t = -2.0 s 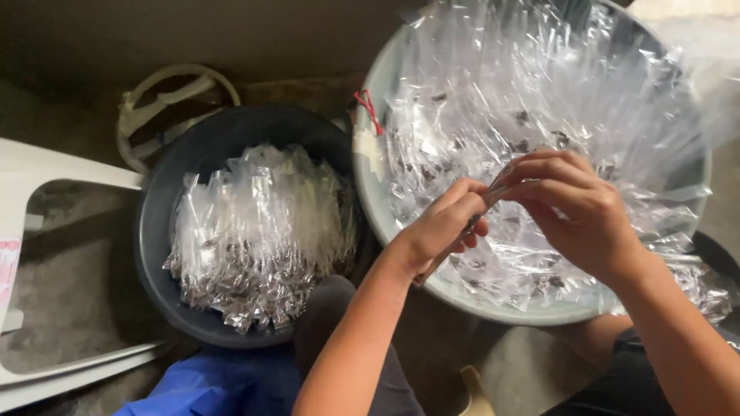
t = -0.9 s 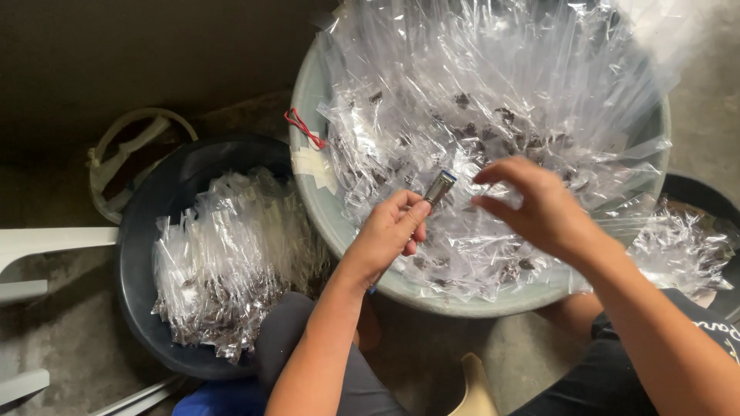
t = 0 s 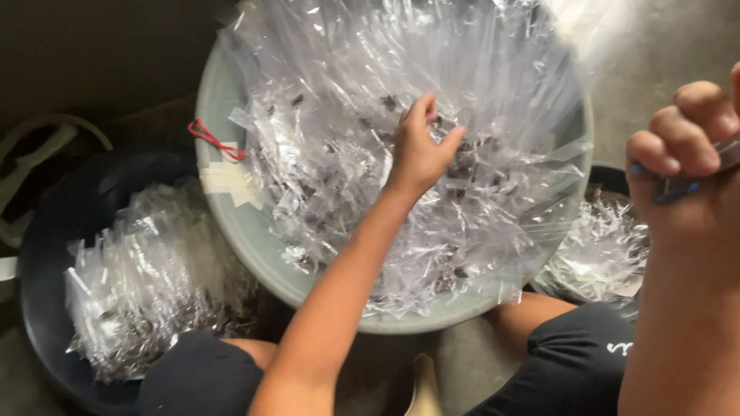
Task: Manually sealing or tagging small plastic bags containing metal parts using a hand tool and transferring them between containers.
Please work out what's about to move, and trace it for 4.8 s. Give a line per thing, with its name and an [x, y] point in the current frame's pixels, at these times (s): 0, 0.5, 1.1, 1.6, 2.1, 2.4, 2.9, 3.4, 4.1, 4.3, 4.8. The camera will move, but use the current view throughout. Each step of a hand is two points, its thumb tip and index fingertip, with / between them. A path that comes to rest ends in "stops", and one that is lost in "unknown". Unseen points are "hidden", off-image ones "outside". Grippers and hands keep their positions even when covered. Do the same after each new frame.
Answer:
metal stapler with blue tip: [708, 170] [725, 137] [589, 135] [569, 135] [448, 164] [437, 167] [481, 144] [408, 189] [455, 181] [514, 172] [493, 165]
large bunch of clear plastic bags: [468, 98] [447, 100] [363, 110] [356, 174] [327, 164] [327, 164] hidden hidden hidden hidden hidden
small bundle of clear plastic bags: hidden hidden hidden hidden hidden hidden [291, 167] [327, 216] [395, 237] [402, 210] [387, 196]
left hand: [460, 130]/[435, 97] [440, 131]/[432, 114] [351, 54]/[329, 26] [407, 221]/[333, 189] [333, 218]/[284, 194] [296, 170]/[267, 152] [288, 149]/[295, 149] [328, 202]/[332, 195] [402, 287]/[407, 293] [341, 239]/[349, 224] [299, 177]/[304, 180]
right hand: outside/[731, 124] [685, 89]/[685, 94] [541, 95]/[539, 98] [508, 101]/[510, 87] [423, 184]/[438, 188] [408, 170]/[417, 167] [427, 124]/[430, 120] [354, 190]/[350, 170] [402, 187]/[403, 183] [451, 168]/[466, 150] [431, 167]/[440, 158]

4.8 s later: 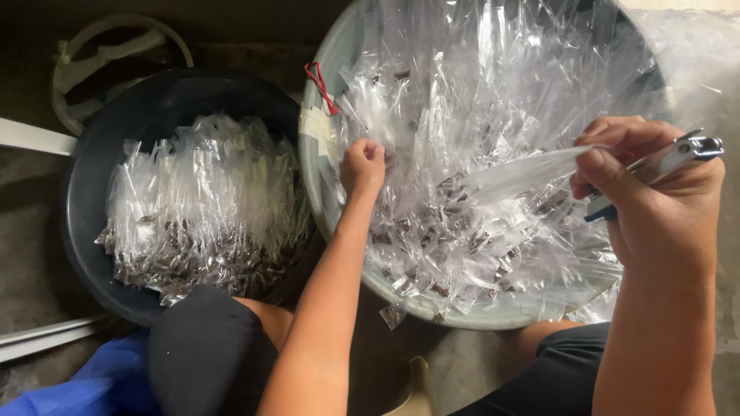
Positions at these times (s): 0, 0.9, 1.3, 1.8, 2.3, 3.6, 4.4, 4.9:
metal stapler with blue tip: [653, 171] [567, 186] [579, 177] [529, 176] [591, 153] [618, 154] [570, 168] [662, 165]
small bundle of clear plastic bags: [520, 176] [478, 219] [485, 203] [464, 220] [355, 241] hidden hidden hidden
small bundle of clear plastic bags: hidden hidden hidden hidden hidden [424, 142] [469, 186] [534, 193]
left hand: [377, 149]/[381, 153] [484, 209]/[471, 207] [493, 210]/[496, 237] [486, 205]/[475, 228] [340, 262]/[345, 269] [425, 121]/[423, 126] [454, 165]/[454, 136] [492, 255]/[495, 239]
right hand: [581, 160]/[595, 153] [506, 186]/[501, 173] [513, 166]/[526, 169] [541, 125]/[494, 160] [619, 103]/[580, 139] [569, 122]/[571, 124] [508, 158]/[502, 133] [588, 146]/[598, 144]

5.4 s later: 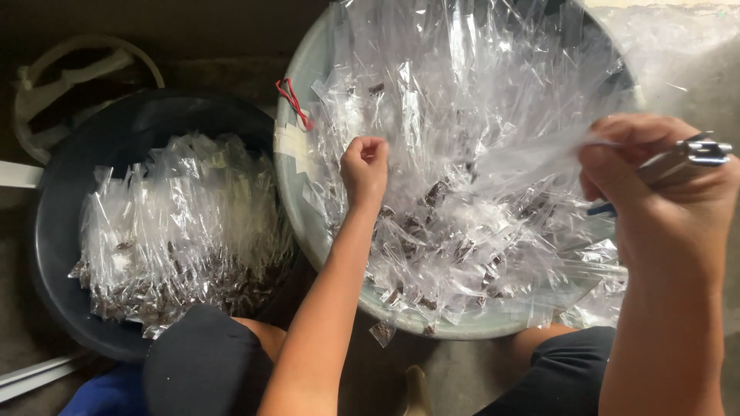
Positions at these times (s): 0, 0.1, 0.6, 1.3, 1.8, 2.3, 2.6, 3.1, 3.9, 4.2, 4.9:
metal stapler with blue tip: [661, 171] [629, 168] [588, 174] [568, 173] [537, 183] [498, 181] [511, 170] [568, 151] [563, 104] [571, 116] [579, 160]
small bundle of clear plastic bags: [526, 164] [509, 179] [483, 184] [478, 190] [451, 206] [429, 202] [454, 245] [134, 214] hidden hidden hidden
small bundle of clear plastic bags: hidden hidden hidden hidden hidden hidden hidden hidden hidden [391, 110] [470, 182]
left hand: [382, 146]/[385, 145] [401, 139]/[399, 136] [391, 146]/[389, 147] [403, 133]/[400, 131] [474, 221]/[474, 195] [437, 194]/[439, 226] [470, 258]/[468, 271] [164, 245]/[128, 239] [416, 122]/[418, 136] [378, 78]/[395, 72] [440, 178]/[455, 165]
right hand: [586, 154]/[605, 147] [559, 153]/[567, 155] [522, 162]/[537, 162] [507, 164]/[512, 163] [476, 180]/[479, 191] [484, 148]/[455, 139] [510, 112]/[494, 172] [531, 128]/[533, 132] [522, 89]/[526, 84] [516, 103]/[520, 101] [526, 138]/[534, 137]

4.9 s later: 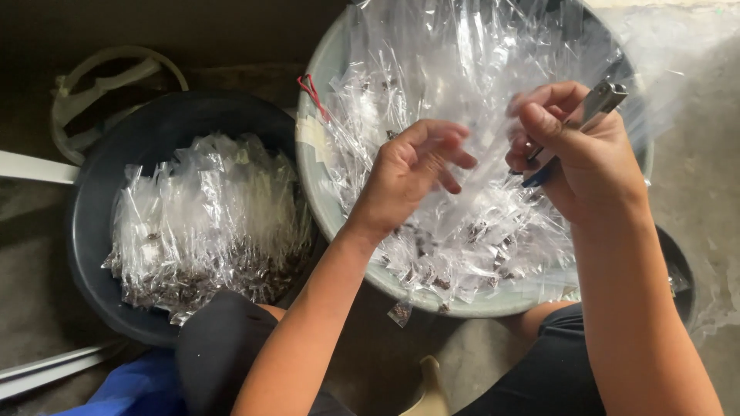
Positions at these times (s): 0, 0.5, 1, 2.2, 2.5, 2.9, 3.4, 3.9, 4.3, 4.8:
metal stapler with blue tip: [578, 129] [548, 139] [614, 125] [549, 139] [535, 137] [516, 143] [490, 125] [362, 120] [366, 122] [405, 131]
small bundle of clear plastic bags: [480, 156] [469, 172] [508, 171] [471, 176] [478, 169] [466, 200] [176, 150] [194, 213] hidden hidden
left hand: [454, 149]/[467, 139] [461, 161]/[472, 137] [495, 233]/[493, 234] [482, 176]/[491, 160] [480, 168]/[492, 205] [484, 205]/[479, 228] [185, 202]/[194, 204] [258, 238]/[220, 226] [261, 233]/[221, 216] [246, 228]/[197, 210]
right hand: [530, 112]/[537, 112] [495, 142]/[476, 113] [552, 117]/[563, 103] [495, 136]/[500, 140] [504, 106]/[507, 94] [520, 87]/[497, 145] [461, 91]/[458, 113] [348, 128]/[357, 103] [351, 133]/[351, 117] [380, 135]/[378, 134]

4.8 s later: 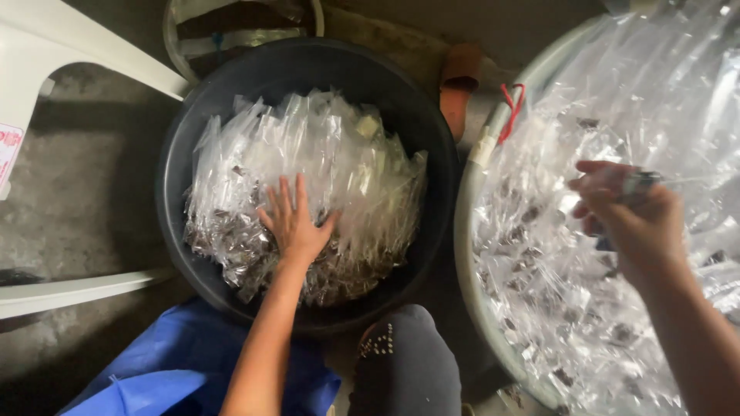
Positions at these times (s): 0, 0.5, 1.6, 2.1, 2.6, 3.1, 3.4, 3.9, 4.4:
metal stapler with blue tip: [626, 202] outside outside outside outside outside outside outside outside
left hand: [339, 211]/[297, 173] [396, 177]/[390, 152] outside outside outside [645, 214]/[635, 150] [634, 150]/[634, 165] outside outside
right hand: [581, 191]/[578, 189] outside outside outside outside outside outside outside outside

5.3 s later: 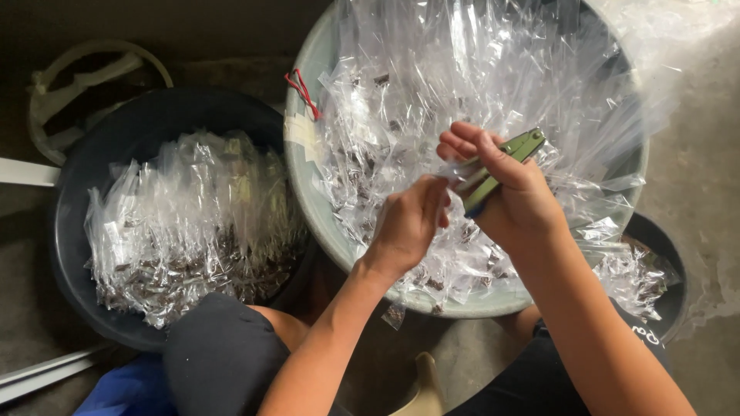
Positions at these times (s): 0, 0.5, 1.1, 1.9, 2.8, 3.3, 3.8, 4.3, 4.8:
metal stapler with blue tip: [499, 168] [521, 154] [504, 135] [580, 100] [642, 140] [699, 146] [581, 143] [559, 158] [533, 149]
small bundle of clear plastic bags: [439, 196] [459, 236] [235, 230] hidden hidden hidden hidden hidden hidden
small bundle of clear plastic bags: hidden hidden hidden [406, 120] [532, 189] [581, 153] [501, 166] [468, 206] [469, 181]
left hand: [449, 181]/[454, 206] [472, 237]/[477, 254] [258, 271]/[240, 255] [413, 92]/[415, 98] [478, 269]/[483, 252] [444, 138]/[441, 140] [480, 122]/[461, 131] [474, 198]/[474, 177] [469, 176]/[477, 211]
right hand: [483, 135]/[457, 129] [520, 100]/[505, 159] [471, 121]/[480, 124] [535, 83]/[539, 83] [585, 135]/[594, 129] [637, 127]/[647, 124] [521, 144]/[534, 166] [502, 161]/[517, 182] [501, 113]/[505, 104]

